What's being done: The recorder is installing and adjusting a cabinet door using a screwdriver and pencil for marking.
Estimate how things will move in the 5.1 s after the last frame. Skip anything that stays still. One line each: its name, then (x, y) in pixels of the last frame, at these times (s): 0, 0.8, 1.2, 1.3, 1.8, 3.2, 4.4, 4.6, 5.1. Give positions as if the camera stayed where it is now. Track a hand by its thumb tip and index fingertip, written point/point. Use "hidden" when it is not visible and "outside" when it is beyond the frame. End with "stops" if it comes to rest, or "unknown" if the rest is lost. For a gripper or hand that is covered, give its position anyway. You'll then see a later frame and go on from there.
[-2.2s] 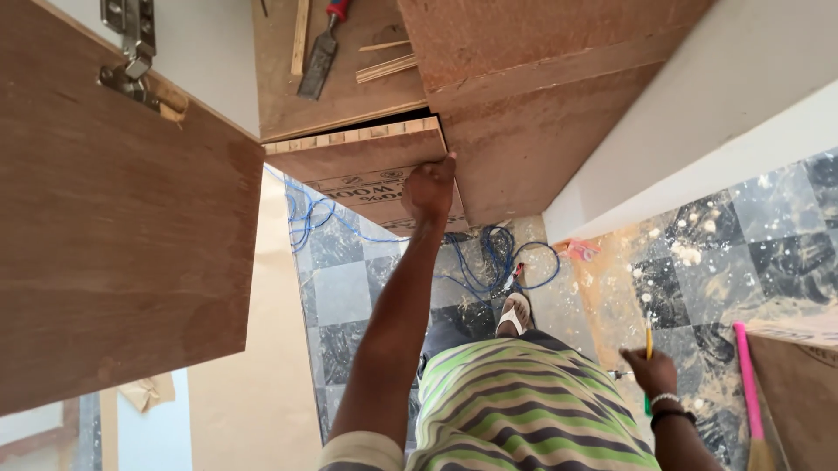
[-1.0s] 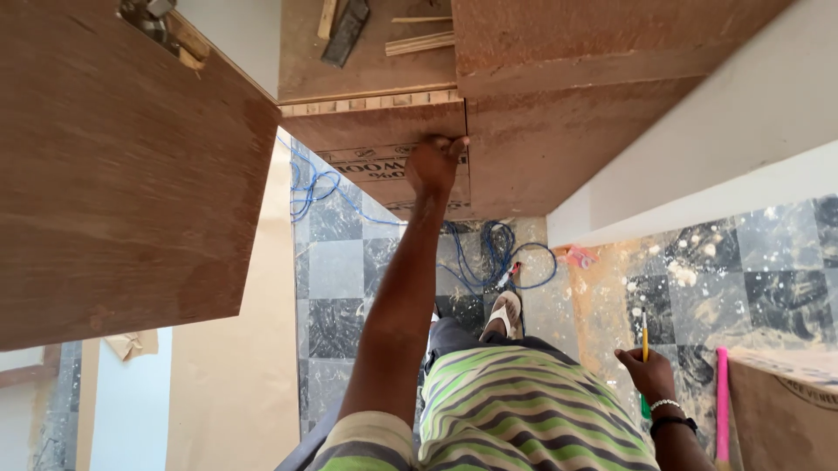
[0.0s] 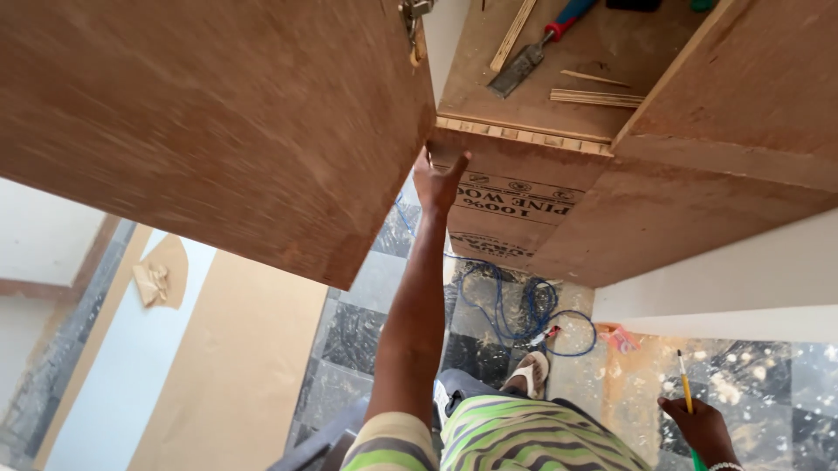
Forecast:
green and yellow screwdriver: (689, 406) (484, 225) (599, 225) (626, 225) (745, 224) (671, 197) (687, 303) (761, 369) (826, 396)
tall plywood door with pine wood print: (236, 111) (425, 176) (415, 152) (427, 149) (610, 103) outside outside outside (549, 7)
tall plain plywood door: (746, 92) (746, 92) (746, 92) (746, 92) (746, 92) (746, 92) outside outside outside
left hand: (468, 153)/(441, 139) (388, 205)/(409, 172) (505, 262)/(498, 197) (517, 273)/(513, 204) (540, 292)/(545, 259) (491, 208)/(507, 204) (441, 231)/(462, 227) (512, 198)/(524, 205) (600, 121)/(578, 157)
right hand: (661, 399)/(672, 412) (450, 240)/(475, 199) unknown

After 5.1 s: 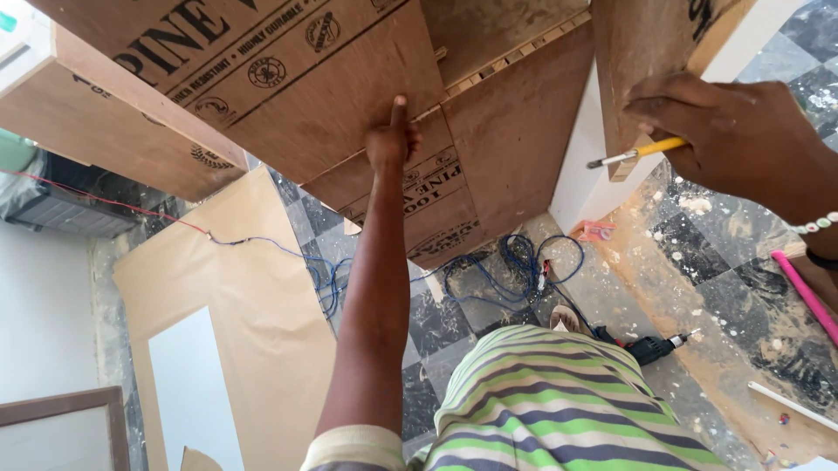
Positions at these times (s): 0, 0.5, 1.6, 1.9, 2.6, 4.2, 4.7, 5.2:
green and yellow screwdriver: (674, 143) (503, 121) (401, 48) (418, 27) (433, 15) hidden hidden hidden
tall plywood door with pine wood print: (281, 59) (286, 68) (240, 38) outside (223, 67) stops
tall plain plywood door: (655, 59) (533, 44) outside outside outside (495, 24) outside outside
left hand: (400, 99)/(413, 133) (404, 111)/(412, 135) (447, 97)/(416, 62) (448, 104)/(397, 75) (455, 125)/(413, 95) (477, 105)/(426, 87) (470, 91)/(403, 80) (451, 105)/(434, 110)
right hand: (669, 136)/(641, 107) (509, 112)/(480, 96) (413, 69)/(388, 44) (397, 36)/(388, 31) (411, 28)/outside unknown

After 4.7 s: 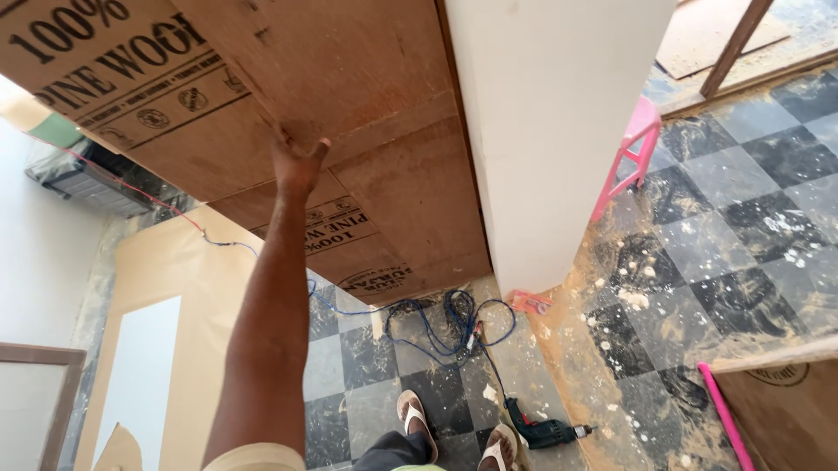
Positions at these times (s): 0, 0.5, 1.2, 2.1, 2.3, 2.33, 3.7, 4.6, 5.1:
green and yellow screwdriver: hidden hidden (384, 154) (287, 77) (279, 62) (280, 62) outside outside (519, 427)
tall plywood door with pine wood print: (131, 79) (131, 79) (96, 58) (58, 103) (62, 119) (62, 124) (122, 46) (147, 53) (160, 51)
tall plain plywood door: (340, 65) (302, 53) (314, 39) outside outside outside (297, 75) stops
left hand: (328, 141)/(275, 121) (308, 148)/(295, 150) (285, 131)/(286, 77) (163, 215)/(173, 195) (159, 224)/(166, 207) (160, 226)/(167, 209) (254, 110)/(258, 107) (281, 91)/(282, 78) (382, 280)/(380, 261)

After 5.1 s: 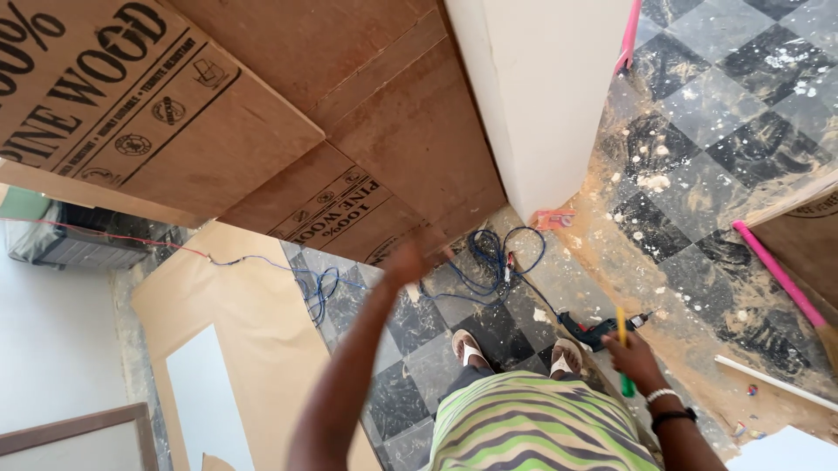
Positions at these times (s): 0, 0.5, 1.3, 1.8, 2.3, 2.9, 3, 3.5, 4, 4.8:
green and yellow screwdriver: (622, 335) (508, 314) (555, 289) (600, 302) (606, 310) (563, 323) (558, 328) (575, 334) (566, 358) (560, 328)
tall plywood door with pine wood print: (118, 92) (118, 92) (118, 92) (17, 26) outside outside outside outside outside outside
tall plain plywood door: (327, 46) (327, 46) (327, 46) (327, 46) (327, 46) (327, 46) (327, 46) (327, 46) (327, 46) outside
left hand: (440, 248)/(429, 231) (522, 334)/(519, 323) (393, 200)/(377, 171) (289, 137)/(275, 89) (286, 193)/(279, 169) (243, 357)/(214, 330) (209, 368)/(186, 345) (224, 355)/(212, 331) (287, 206)/(251, 170) (298, 114)/(291, 113)
right hand: (602, 338)/(606, 343) (506, 327)/(501, 303) (549, 295)/(546, 286) (591, 302)/(588, 303) (594, 310)/(592, 312) (557, 324)/(555, 328) (551, 329)/(552, 336) (567, 338)/(567, 345) (551, 360)/(554, 371) (546, 329)/(546, 334)

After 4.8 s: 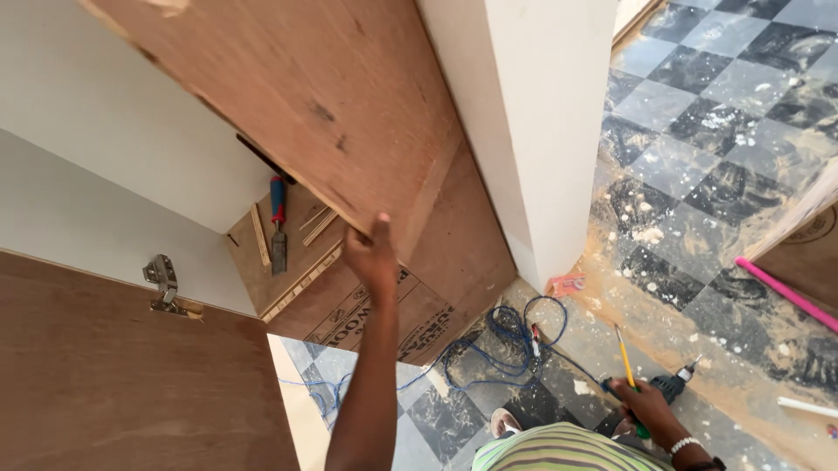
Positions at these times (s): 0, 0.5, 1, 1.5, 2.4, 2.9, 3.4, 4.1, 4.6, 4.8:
green and yellow screwdriver: (630, 378) (613, 207) (634, 173) (622, 209) (403, 192) (369, 180) (367, 165) (357, 143) (383, 215) (408, 232)
tall plain plywood door: (334, 98) (533, 111) (577, 94) (588, 111) (558, 143) stops
left hand: (384, 215)/(373, 215) (588, 242)/(553, 217) (509, 228)/(509, 224) (533, 231)/(541, 232) (373, 225)/(392, 230) (339, 205)/(350, 198) (344, 196)/(345, 184) (332, 173)/(338, 166) (349, 228)/(367, 230) (365, 244)/(389, 250)
right hand: (617, 382)/(616, 388) (597, 230)/(584, 211) (602, 188)/(607, 193) (608, 208)/(609, 208) (413, 172)/(411, 177) (386, 161)/(387, 159) (387, 137)/(386, 138) (376, 114)/(375, 116) (412, 197)/(409, 206) (425, 226)/(417, 239)

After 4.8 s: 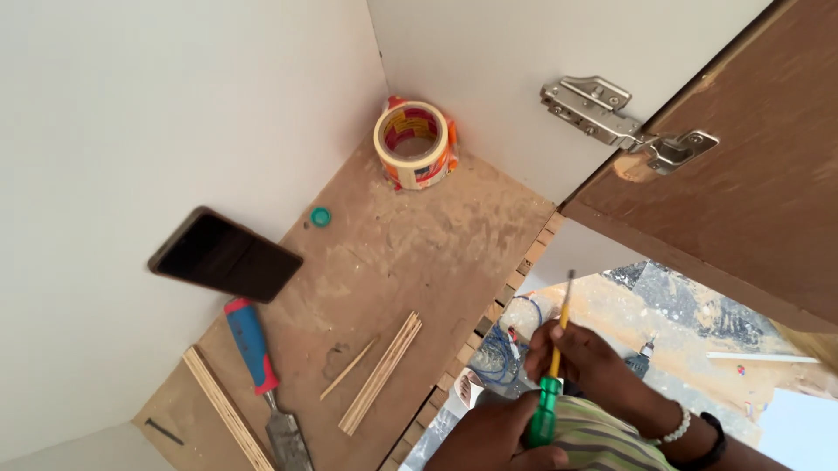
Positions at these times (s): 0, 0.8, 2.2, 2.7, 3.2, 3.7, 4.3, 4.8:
green and yellow screwdriver: (555, 360) (508, 372) (773, 380) (809, 364) (802, 329) (800, 333) (788, 321) (778, 321)
short plain plywood door: (513, 285) (513, 288) (613, 300) (634, 292) (625, 273) (632, 270) stops
left hand: (559, 450)/(540, 400) (522, 454)/(473, 385) (731, 421)/(685, 360) (607, 361)/(586, 338) (579, 353)/(561, 335) (575, 327)/(557, 311) (557, 323)/(541, 311) (544, 240)/(512, 218)
right hand: (556, 328)/(539, 345) (503, 374)/(473, 338) (737, 368)/(720, 351) (759, 334)/(782, 319) (762, 309)/(764, 319) (752, 313)/(763, 323) (747, 306)/(761, 314) (734, 310)/(757, 336)

